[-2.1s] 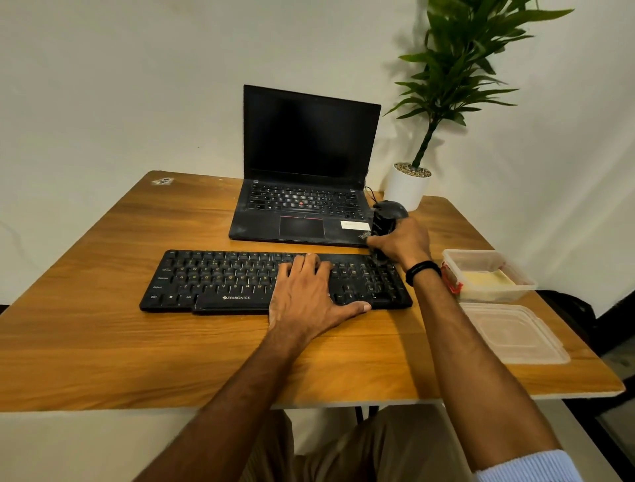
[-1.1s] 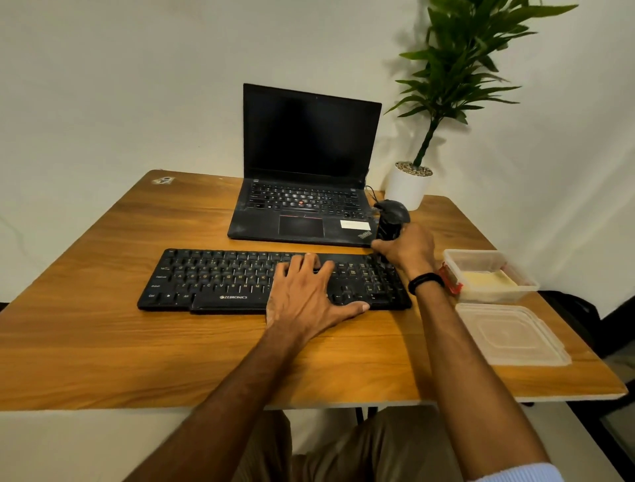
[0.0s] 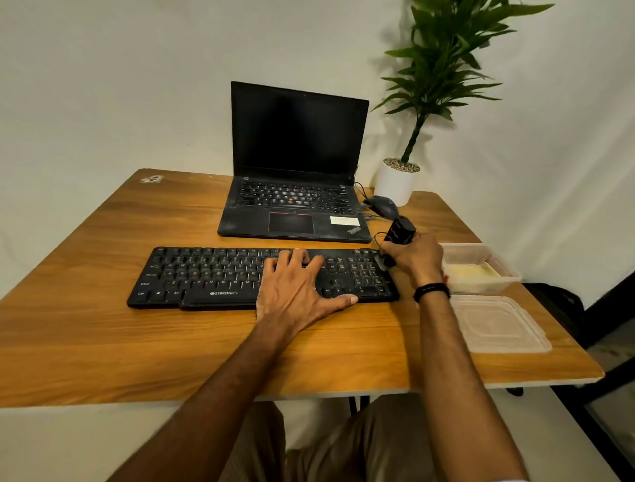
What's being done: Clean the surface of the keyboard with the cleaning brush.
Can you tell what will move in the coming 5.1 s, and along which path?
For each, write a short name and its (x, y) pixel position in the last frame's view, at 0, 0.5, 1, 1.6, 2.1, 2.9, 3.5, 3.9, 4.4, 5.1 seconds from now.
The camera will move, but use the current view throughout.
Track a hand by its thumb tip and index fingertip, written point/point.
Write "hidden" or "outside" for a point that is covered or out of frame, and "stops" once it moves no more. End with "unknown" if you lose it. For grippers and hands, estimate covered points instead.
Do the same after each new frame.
black cleaning brush: (397, 238) (400, 237) (397, 235) (398, 241) (359, 238) (374, 232) (369, 249) (389, 250) (394, 254) (384, 241)
right hand: (381, 244)/(393, 241) (384, 240)/(393, 239) (380, 240)/(391, 237) (380, 247)/(392, 243) (347, 245)/(360, 241) (358, 236)/(370, 234) (352, 256)/(364, 249) (370, 259)/(382, 256) (374, 264)/(386, 261) (364, 249)/(379, 248)

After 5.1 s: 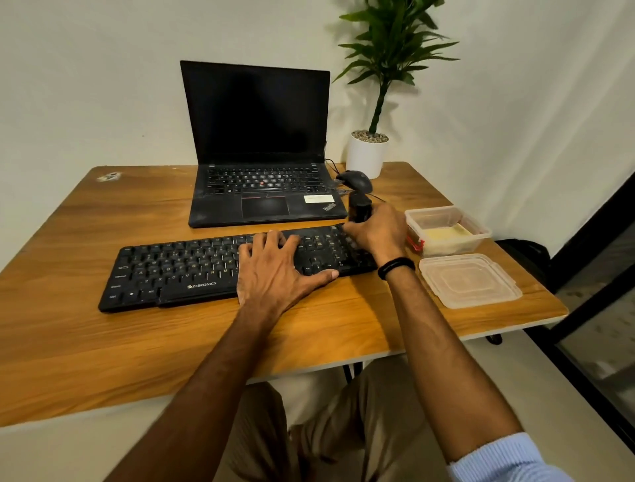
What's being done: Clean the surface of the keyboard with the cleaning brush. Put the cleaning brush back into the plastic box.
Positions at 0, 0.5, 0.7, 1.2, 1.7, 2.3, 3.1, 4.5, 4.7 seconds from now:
black cleaning brush: (359, 213) (345, 202) (334, 202) (334, 199) (350, 203) (351, 226) (410, 238) (350, 271) (354, 281)
left hand: (337, 271)/(296, 241) (336, 270)/(295, 241) (337, 270)/(295, 241) (337, 270)/(295, 242) (337, 270)/(296, 241) (337, 271)/(295, 240) (338, 270)/(295, 238) (329, 255)/(335, 253) (339, 258)/(343, 251)
right hand: (340, 223)/(355, 221) (332, 213)/(347, 209) (320, 213)/(335, 208) (319, 212)/(333, 208) (337, 214)/(352, 210) (337, 237)/(350, 232) (391, 245)/(401, 248) (358, 261)/(352, 277) (356, 260)/(347, 281)

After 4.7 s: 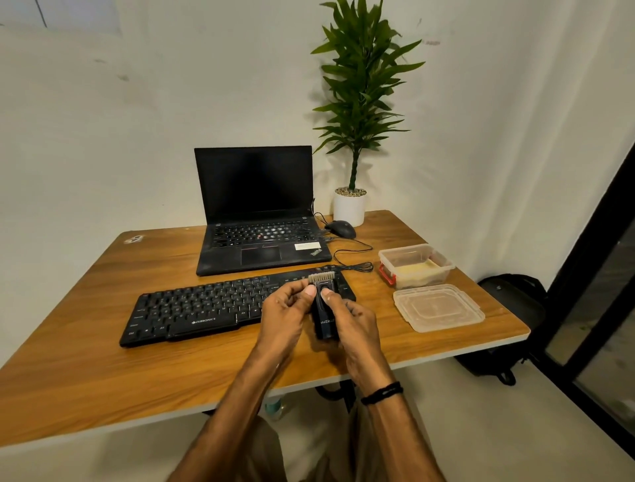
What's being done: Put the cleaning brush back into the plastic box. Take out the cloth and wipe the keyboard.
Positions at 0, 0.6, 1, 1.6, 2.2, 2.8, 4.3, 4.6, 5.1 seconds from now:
black cleaning brush: (324, 308) (325, 311) (329, 310) (354, 303) (382, 304) (427, 287) (450, 303) stops
yellow cloth: (415, 269) (415, 269) (415, 269) (415, 269) (415, 269) (415, 269) (415, 269) (415, 269) (398, 264)
left hand: (312, 290)/(315, 284) (314, 293)/(315, 284) (317, 292)/(319, 283) (339, 287)/(342, 284) (367, 286)/(370, 287) (411, 269)/(412, 266) (419, 266)/(417, 256) (409, 262)/(390, 241) (409, 262)/(383, 242)
right hand: (323, 290)/(320, 309) (327, 293)/(318, 310) (333, 295)/(323, 309) (350, 290)/(346, 297) (377, 290)/(375, 301) (419, 266)/(422, 280) (441, 281)/(465, 291) (421, 256)/(422, 245) (408, 264)/(408, 255)

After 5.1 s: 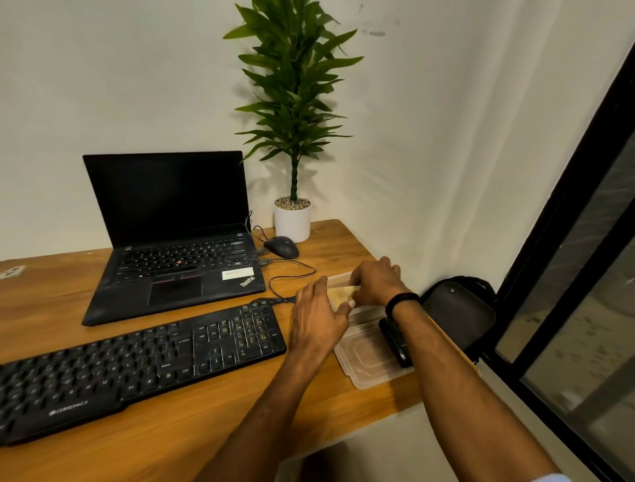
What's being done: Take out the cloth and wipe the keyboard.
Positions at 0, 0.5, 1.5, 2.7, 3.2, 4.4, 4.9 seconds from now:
yellow cloth: (340, 295) (254, 297) (132, 314) (90, 349) (62, 340) outside (45, 416)
left hand: (350, 297)/(321, 272) (239, 278)/(236, 271) outside (5, 440)/outside outside (5, 444)/outside outside
right hand: (351, 295)/(352, 284) (252, 300)/(257, 288) (129, 307)/(151, 289) (111, 341)/(94, 336) (86, 341)/(74, 339) outside (57, 422)/(52, 411)

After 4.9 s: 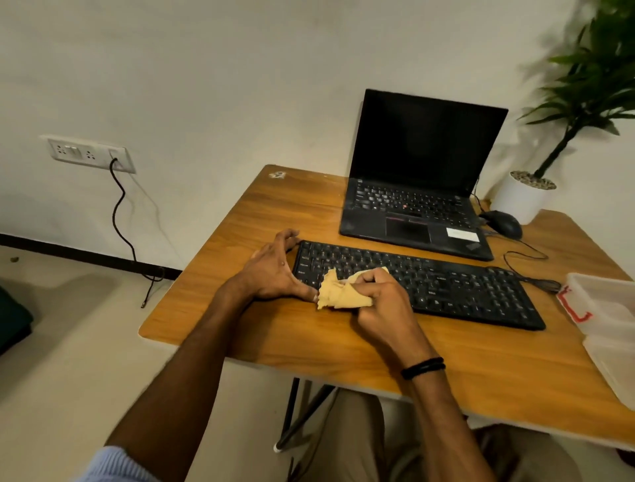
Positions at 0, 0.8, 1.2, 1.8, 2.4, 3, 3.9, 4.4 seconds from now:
yellow cloth: (346, 290) (363, 296) (365, 295) (420, 238) (333, 245) (332, 252) (320, 248) (398, 242)
left hand: (320, 300)/(297, 232) (322, 300)/(301, 236) (323, 300)/(304, 237) (330, 300)/(302, 227) (332, 295)/(302, 223) stops
right hand: (347, 298)/(342, 288) (379, 309)/(366, 283) (383, 308)/(371, 281) (410, 229)/(407, 236) (342, 252)/(332, 238) (340, 258)/(332, 243) (335, 249)/(319, 231) (407, 254)/(405, 253)

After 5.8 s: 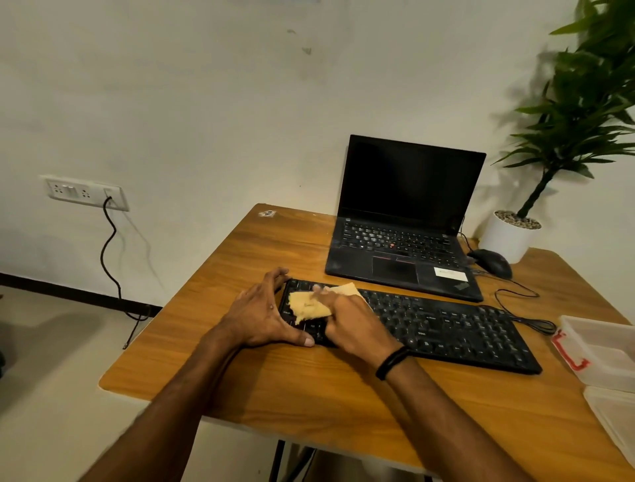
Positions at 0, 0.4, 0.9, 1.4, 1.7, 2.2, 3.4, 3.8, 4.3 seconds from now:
yellow cloth: (317, 303) (315, 314) (383, 268) (356, 280) (334, 280) (351, 303) (335, 305) (333, 309) (358, 333)
left hand: (313, 342)/(286, 267) (310, 344)/(286, 267) (341, 344)/(308, 278) (338, 348)/(303, 268) (339, 348)/(302, 268) (338, 348)/(303, 269) (335, 349)/(303, 274) (333, 349)/(303, 274) (333, 358)/(305, 275)
right hand: (335, 316)/(315, 288) (310, 335)/(294, 316) (385, 276)/(392, 267) (370, 289)/(360, 270) (342, 294)/(342, 271) (339, 315)/(337, 292) (322, 326)/(314, 296) (319, 332)/(312, 300) (380, 357)/(345, 328)

